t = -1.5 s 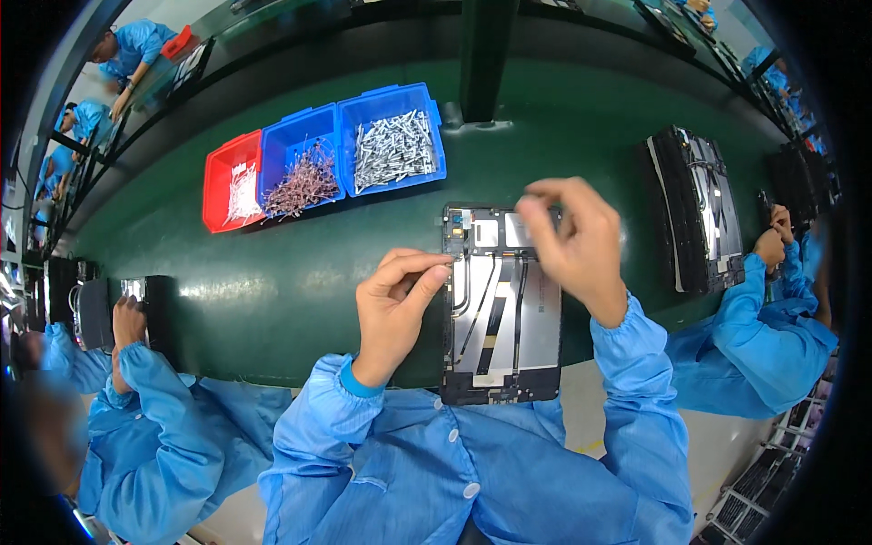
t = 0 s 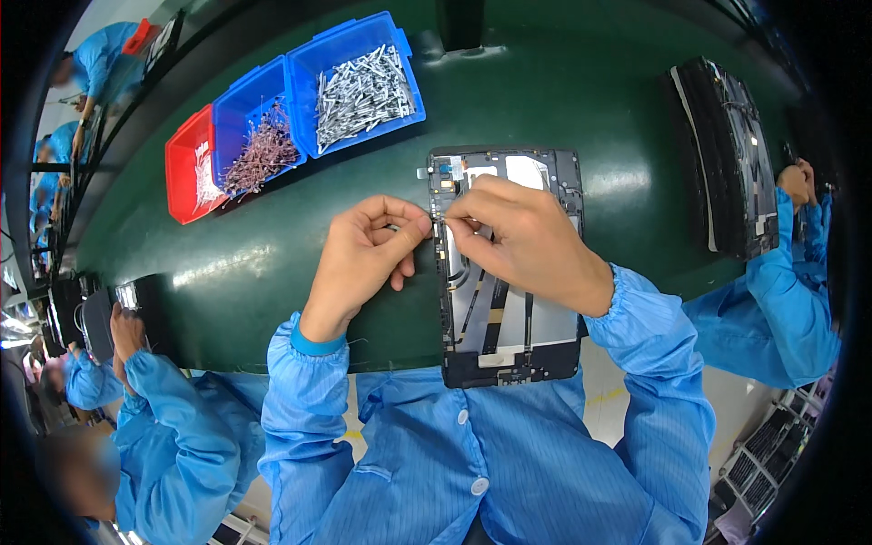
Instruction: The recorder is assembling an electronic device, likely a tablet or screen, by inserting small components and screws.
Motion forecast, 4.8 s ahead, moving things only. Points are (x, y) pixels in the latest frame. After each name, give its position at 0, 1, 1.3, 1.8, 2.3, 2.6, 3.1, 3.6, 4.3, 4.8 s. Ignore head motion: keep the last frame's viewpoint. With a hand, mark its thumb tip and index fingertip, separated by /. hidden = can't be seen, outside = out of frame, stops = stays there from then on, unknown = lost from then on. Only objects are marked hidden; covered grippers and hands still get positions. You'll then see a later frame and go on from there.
small silver button strip: hidden hidden hidden hidden hidden hidden hidden (381, 138) (411, 206) (526, 103)
left hand: (426, 225)/(423, 221) (423, 231)/(418, 227) (430, 226)/(422, 220) (445, 223)/(435, 217) (432, 208)/(424, 208) (420, 199)/(416, 199) (413, 195)/(411, 195) (369, 157)/(375, 153) (389, 188)/(405, 195) (183, 183)/(178, 179)
right hand: (459, 230)/(463, 221) (464, 235)/(463, 227) (470, 230)/(477, 222) (460, 131)/(475, 128) (367, 103)/(369, 100) (363, 99)/(363, 92) (371, 106)/(368, 100) (398, 145)/(403, 144) (432, 209)/(425, 198) (532, 102)/(531, 103)

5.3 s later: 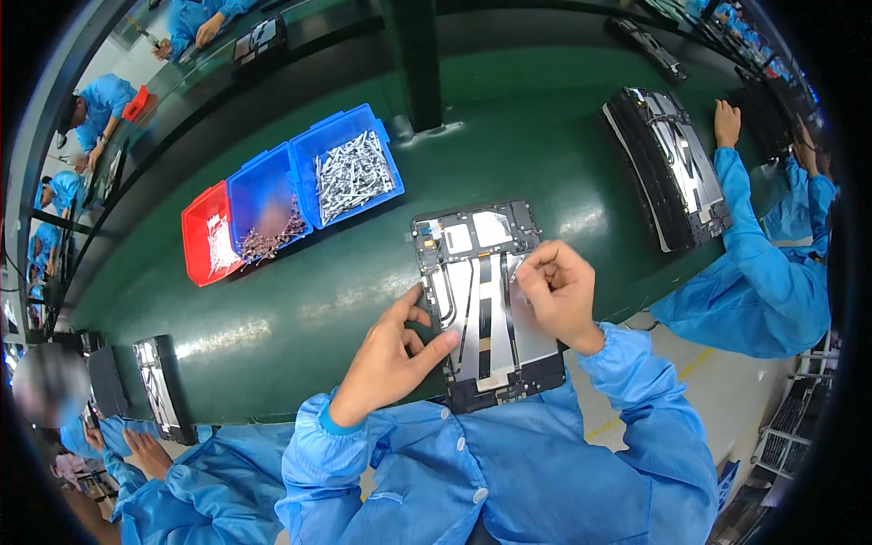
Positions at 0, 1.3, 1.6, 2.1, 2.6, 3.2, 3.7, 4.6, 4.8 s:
open tablet assembly on black foam pad: (486, 305) (433, 177) (436, 179) (446, 181) (455, 180) (411, 173) (516, 228) (695, 154) (687, 153)
small silver button strip: hidden (472, 223) (476, 229) (485, 235) (492, 234) hidden hidden hidden hidden
left hand: (454, 341)/(423, 294) (459, 237)/(448, 213) (457, 236)/(446, 206) (461, 237)/(436, 193) (463, 230)/(431, 178) (442, 228)/(426, 207) (499, 235)/(505, 239) unknown
right hand: (518, 267)/(525, 268) (476, 229)/(486, 224) (481, 233)/(491, 229) (503, 235)/(513, 240) (496, 208)/(498, 200) (574, 155)/(566, 128) (607, 244)/(592, 244) (747, 180)/(735, 180) (739, 185)/(736, 195)

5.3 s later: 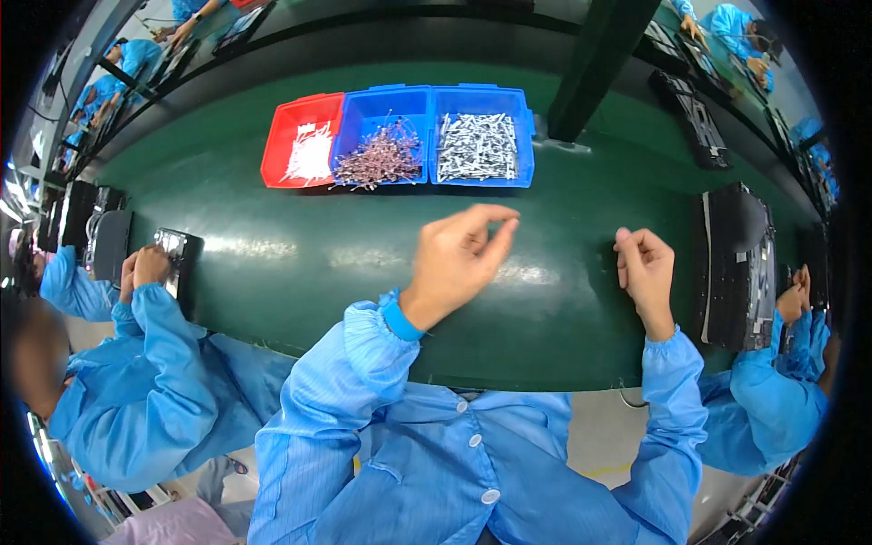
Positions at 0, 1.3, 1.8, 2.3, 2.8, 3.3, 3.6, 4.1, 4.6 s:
open tablet assembly on black foam pad: (692, 119) (692, 119) (692, 119) (692, 119) (692, 119) (692, 119) (643, 97) (625, 82) (615, 241)
thin pink wired component: hidden (406, 178) (525, 208) (544, 221) (535, 235) (537, 231) stops
left hand: (510, 227)/(510, 213) (399, 189)/(401, 180) (506, 245)/(541, 233) (528, 236)/(530, 216) (525, 240)/(532, 232) (505, 233)/(515, 227) (519, 227)/(516, 224) stops
right hand: (616, 233)/(616, 253) (593, 169)/(590, 191) (547, 220)/(529, 230) (552, 235)/(553, 229) (543, 248)/(548, 243) (562, 234)/(565, 231) (655, 132)/(648, 131) (627, 108)/(622, 113) (590, 342)/(564, 341)

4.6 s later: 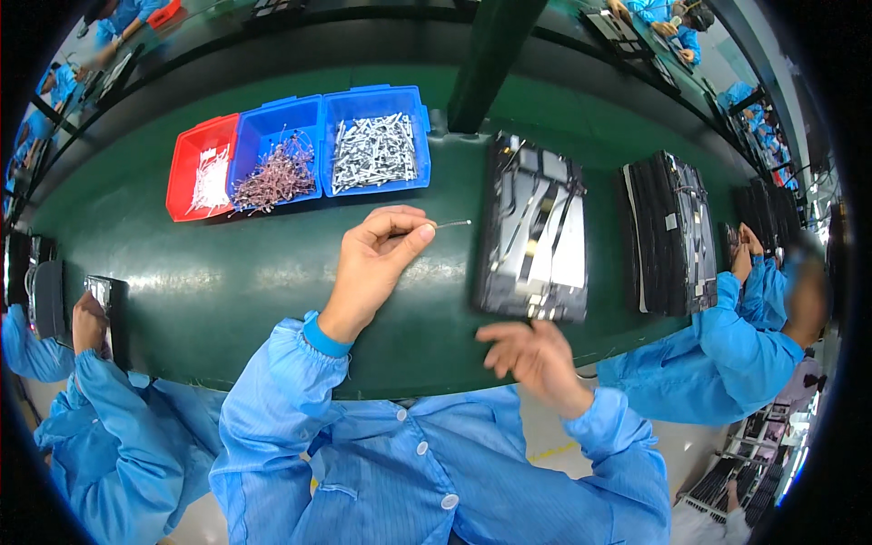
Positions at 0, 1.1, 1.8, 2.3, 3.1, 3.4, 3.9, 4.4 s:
open tablet assembly on black foam pad: (534, 229) (465, 330) stops
thin pink wired component: (452, 223) (428, 304) (418, 286) (410, 285) (408, 286) (409, 287) (416, 285) hidden
left hand: (428, 233)/(429, 225) (420, 315)/(422, 302) (402, 300)/(397, 278) (401, 287)/(398, 286) (396, 291)/(393, 289) (395, 295)/(393, 289) (406, 289)/(400, 281) (411, 282)/(401, 277)
right hand: (524, 332)/(496, 335) (503, 307)/(518, 266) (436, 299)/(439, 291) (429, 296)/(434, 291) (425, 300)/(437, 296) (427, 300)/(437, 294) (439, 296)/(446, 288) (401, 165)/(405, 163)

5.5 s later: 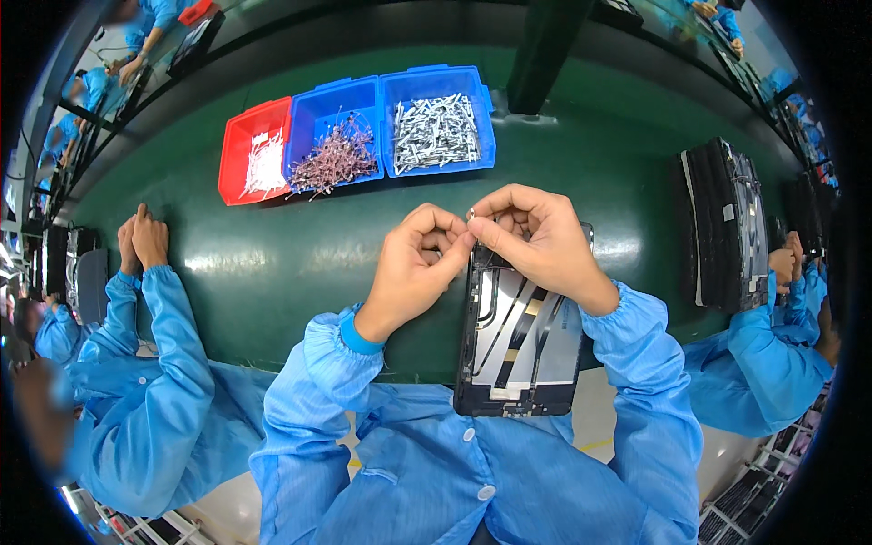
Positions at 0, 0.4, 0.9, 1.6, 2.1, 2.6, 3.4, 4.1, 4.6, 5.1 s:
open tablet assembly on black foam pad: (745, 222) (745, 222) (745, 222) (745, 222) (719, 137) (667, 45) (701, 46) stops
open tablet assembly on black foam pad: (525, 319) (525, 319) (525, 319) (525, 319) (525, 319) (525, 319) (545, 317) (501, 151) (534, 162) (539, 167)
stack of tablets and black foam pads: (722, 226) (722, 226) (722, 226) (722, 226) (700, 148) (655, 66) (683, 66) stops
small silver button strip: (470, 217) (471, 219) (466, 258) hidden hidden (657, 122) (613, 216) (605, 236) (610, 242) (608, 257)
left hand: (470, 242)/(463, 238) (470, 239)/(466, 229) (451, 243)/(457, 251) (256, 181)/(236, 161) (335, 173)/(335, 164) (436, 232)/(436, 236) (546, 301)/(546, 295) (526, 239)/(524, 223) (546, 240)/(542, 206) (547, 248)/(542, 204)
right hand: (476, 227)/(477, 221) (482, 232)/(482, 227) (491, 266)/(488, 261) (743, 349)/(741, 335) (725, 227)/(717, 218) (661, 123)/(653, 118) (617, 220)/(615, 219) (621, 239)/(616, 234) (620, 239)/(618, 233) (615, 257)/(625, 260)

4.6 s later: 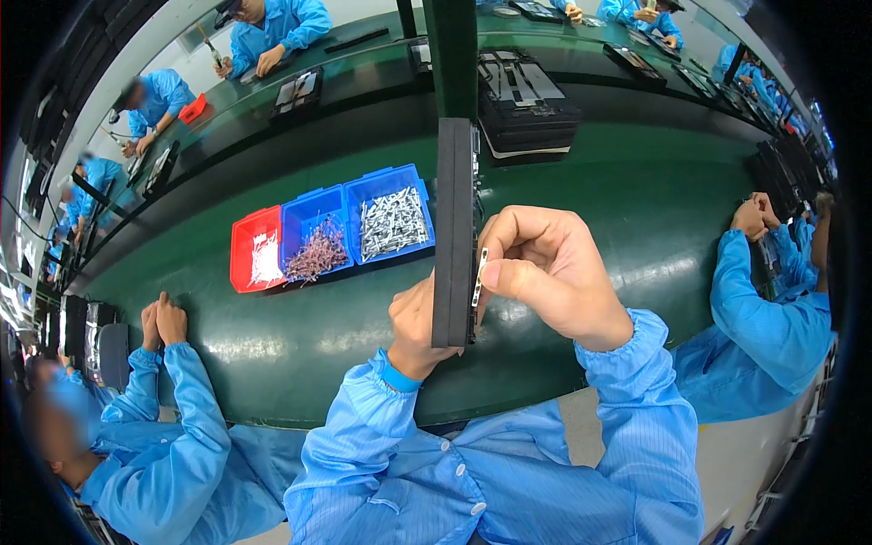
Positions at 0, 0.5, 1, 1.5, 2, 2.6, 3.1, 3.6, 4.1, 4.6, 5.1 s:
small silver button strip: (480, 277) (481, 288) (485, 294) (489, 300) (482, 289) (490, 297) (475, 295) (478, 298) (477, 299) (464, 288) (476, 298)
left hand: (480, 292)/(465, 265) (483, 298)/(465, 264) (482, 302)/(470, 272) (483, 302)/(470, 267) (485, 292)/(470, 274) (480, 302)/(471, 279) (482, 297)/(469, 280) (482, 301)/(467, 275) (479, 308)/(471, 284) (476, 305)/(466, 284) (478, 305)/(465, 272)
right hand: (485, 273)/(487, 270) (485, 286)/(498, 287) (490, 287)/(498, 292) (495, 296)/(506, 301) (489, 276)/(487, 283) (491, 281)/(489, 252) (480, 278)/(477, 239) (482, 270)/(480, 244) (482, 326)/(479, 254) (469, 320)/(466, 241) (479, 297)/(476, 236)

